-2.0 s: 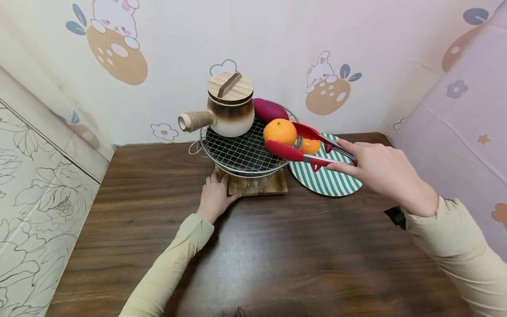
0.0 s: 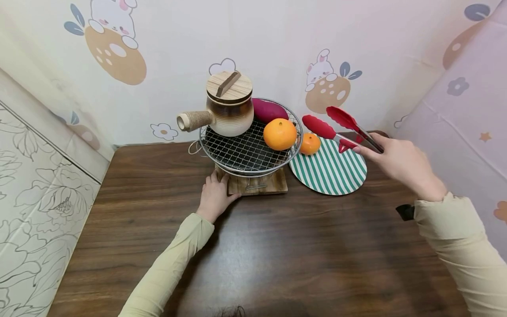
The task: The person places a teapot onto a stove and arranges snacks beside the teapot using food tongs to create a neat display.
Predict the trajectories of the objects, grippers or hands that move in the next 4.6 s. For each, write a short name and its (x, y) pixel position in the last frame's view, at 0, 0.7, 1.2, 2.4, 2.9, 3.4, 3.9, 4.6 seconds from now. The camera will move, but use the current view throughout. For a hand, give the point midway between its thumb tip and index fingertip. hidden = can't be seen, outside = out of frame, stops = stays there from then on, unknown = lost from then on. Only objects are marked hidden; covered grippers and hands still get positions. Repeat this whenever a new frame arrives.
red-tipped metal food tongs: (350, 136) (339, 151) (333, 157) (340, 149) (353, 134) (347, 128) (322, 142) (287, 163)
orange mandarin: (310, 144) (310, 144) (310, 144) (317, 132) (326, 109) (311, 96) (280, 111) (246, 143)
right hand: (368, 144) (357, 154) (349, 160) (357, 153) (372, 142) (372, 142) (350, 154) (315, 172)

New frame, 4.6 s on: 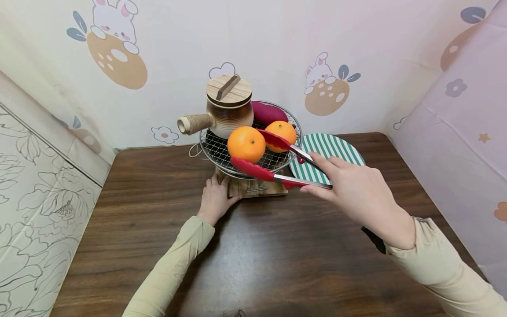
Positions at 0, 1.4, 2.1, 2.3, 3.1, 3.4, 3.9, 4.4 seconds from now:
red-tipped metal food tongs: (287, 165) (275, 167) (283, 169) (287, 163) (360, 126) (374, 131) (386, 147) (387, 154)
orange mandarin: (246, 145) (235, 151) (242, 152) stops
right hand: (315, 173) (301, 174) (311, 176) (316, 172) (383, 147) (396, 154) (403, 164) (406, 169)

